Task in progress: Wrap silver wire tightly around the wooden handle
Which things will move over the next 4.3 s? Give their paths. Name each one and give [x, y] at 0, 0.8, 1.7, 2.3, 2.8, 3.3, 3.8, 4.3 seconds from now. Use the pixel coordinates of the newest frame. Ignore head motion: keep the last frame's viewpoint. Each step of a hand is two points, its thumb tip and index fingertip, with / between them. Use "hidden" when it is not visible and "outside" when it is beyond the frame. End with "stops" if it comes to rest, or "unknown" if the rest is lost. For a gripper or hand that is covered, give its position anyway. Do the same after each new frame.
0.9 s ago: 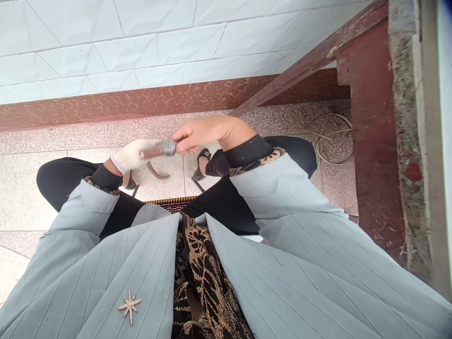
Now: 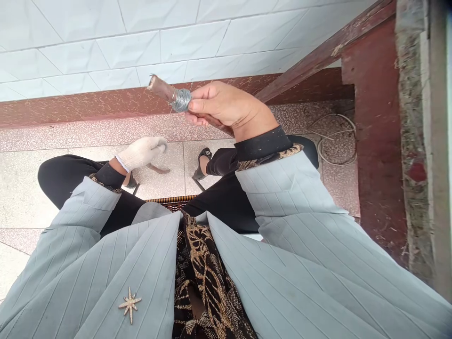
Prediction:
wooden handle wrapped with silver wire: [182, 100] [175, 108] [168, 126] [177, 134] [170, 120] [175, 149] [174, 109] [175, 164]
curved stick spool of silver wire: [151, 166] [152, 164] [155, 161] [162, 153] [158, 155] [158, 162] stops
left hand: [161, 148]/[162, 153] [160, 145]/[161, 149] [161, 145]/[162, 151] [159, 146]/[162, 151] [163, 146]/[161, 151] [162, 151]/[161, 157] [168, 155]/[169, 160] [163, 150]/[164, 154]
right hand: [177, 114]/[186, 123] [172, 121]/[183, 128] [167, 134]/[177, 139] [180, 142]/[187, 141] [171, 125]/[181, 132] [182, 156]/[188, 151] [173, 119]/[184, 123] [179, 160]/[191, 160]

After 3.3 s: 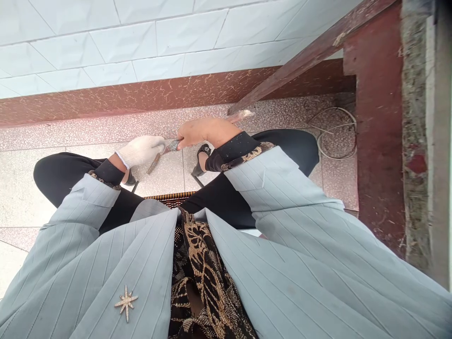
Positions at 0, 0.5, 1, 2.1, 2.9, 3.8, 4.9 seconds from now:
wooden handle wrapped with silver wire: [173, 145] [171, 105] [174, 160] [170, 124] [169, 148] hidden [167, 91]
curved stick spool of silver wire: [156, 159] [157, 160] [157, 159] [157, 153] [160, 140] [156, 156] [153, 150]
left hand: [160, 148]/[160, 153] [166, 152]/[167, 156] [161, 147]/[162, 151] [157, 136]/[158, 143] [165, 143]/[163, 149] [160, 145]/[159, 149] [154, 135]/[159, 138]
right hand: [180, 152]/[186, 147] [170, 114]/[182, 118] [177, 157]/[189, 156] [173, 134]/[183, 138] [175, 156]/[184, 156] unknown

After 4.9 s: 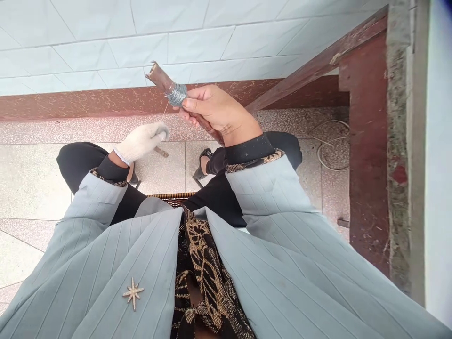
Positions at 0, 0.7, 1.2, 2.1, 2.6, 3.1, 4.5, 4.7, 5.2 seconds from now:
wooden handle wrapped with silver wire: [177, 95] [180, 129] [182, 105] [180, 118] [185, 144] [179, 111] [179, 136] [177, 157] [181, 116]
curved stick spool of silver wire: [159, 150] [158, 159] [175, 146] [174, 149] [171, 139] [161, 166] [165, 155] [160, 158] [162, 163]
left hand: [161, 135]/[166, 139] [171, 138]/[172, 141] [176, 144]/[173, 144] [175, 147]/[172, 149] [176, 147]/[179, 147] [174, 144]/[173, 146] [168, 140]/[168, 144] [166, 138]/[166, 143] [171, 141]/[172, 145]
right hand: [172, 100]/[179, 112] [177, 138]/[188, 139] [179, 114]/[187, 121] [181, 127]/[189, 129] [188, 156]/[195, 153] [172, 116]/[185, 124] [186, 142]/[190, 144] [187, 155]/[192, 156] [187, 124]/[191, 127]

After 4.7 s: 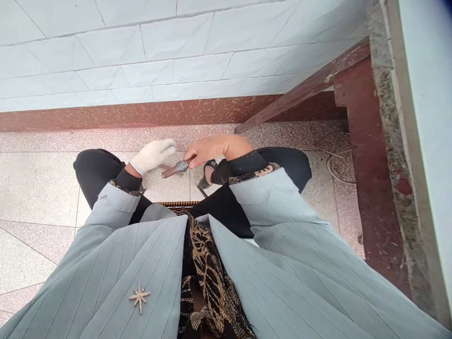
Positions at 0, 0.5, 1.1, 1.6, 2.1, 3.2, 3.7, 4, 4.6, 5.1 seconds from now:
wooden handle wrapped with silver wire: [182, 167] [186, 129] [198, 101] [182, 151] [197, 104] [185, 143] [182, 157] [192, 118] [183, 166] [189, 127]
curved stick spool of silver wire: [165, 167] [167, 172] [177, 150] [169, 156] [167, 164] [168, 157] [169, 153] [159, 165] [162, 165] [163, 168]
right hand: [191, 165]/[196, 165] [192, 136]/[196, 138] [193, 112]/[200, 120] [190, 157]/[194, 156] [193, 116]/[202, 122] [185, 149]/[193, 150] [191, 159]/[197, 163] [192, 130]/[197, 137] [192, 166]/[201, 167] [194, 134]/[200, 137]

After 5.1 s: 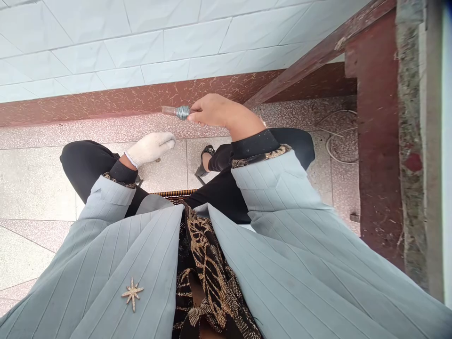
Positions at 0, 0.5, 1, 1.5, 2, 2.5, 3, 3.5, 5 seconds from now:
wooden handle wrapped with silver wire: [183, 112] [184, 133] [183, 96] [181, 144] [184, 104] [182, 133] [180, 116] [177, 133] [179, 161]
curved stick spool of silver wire: [158, 158] [159, 148] [168, 158] [160, 154] [170, 158] [164, 157] [158, 157] [161, 165] [161, 165]
left hand: [171, 144]/[170, 149] [171, 137]/[170, 142] [172, 139]/[174, 145] [164, 134]/[165, 141] [171, 138]/[174, 145] [165, 129]/[165, 138] [167, 139]/[168, 145] [168, 143]/[168, 149] [167, 152]/[166, 157]
right hand: [189, 119]/[195, 123] [185, 140]/[196, 142] [183, 106]/[189, 115] [189, 147]/[197, 148] [181, 112]/[188, 120] [185, 140]/[193, 143] [184, 124]/[191, 128] [179, 142]/[191, 143] [187, 163]/[196, 165]

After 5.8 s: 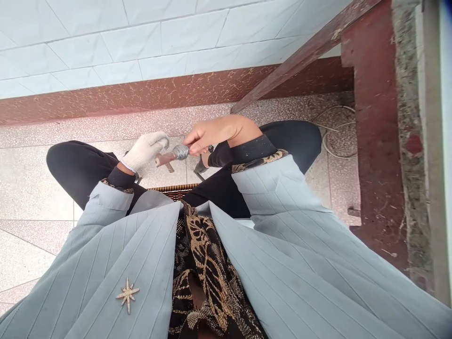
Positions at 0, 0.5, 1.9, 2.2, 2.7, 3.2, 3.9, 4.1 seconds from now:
wooden handle wrapped with silver wire: [181, 152] [177, 129] [180, 154] [175, 112] [180, 153] [180, 103] [180, 111] [183, 100]
curved stick spool of silver wire: [169, 166] [164, 167] [164, 156] [160, 156] [162, 162] [165, 151] [151, 158] [163, 141]
right hand: [186, 155]/[195, 155] [175, 136]/[188, 139] [187, 154]/[193, 156] [177, 119]/[184, 128] [188, 154]/[193, 155] [182, 110]/[188, 121] [179, 122]/[188, 129] [180, 106]/[189, 119]

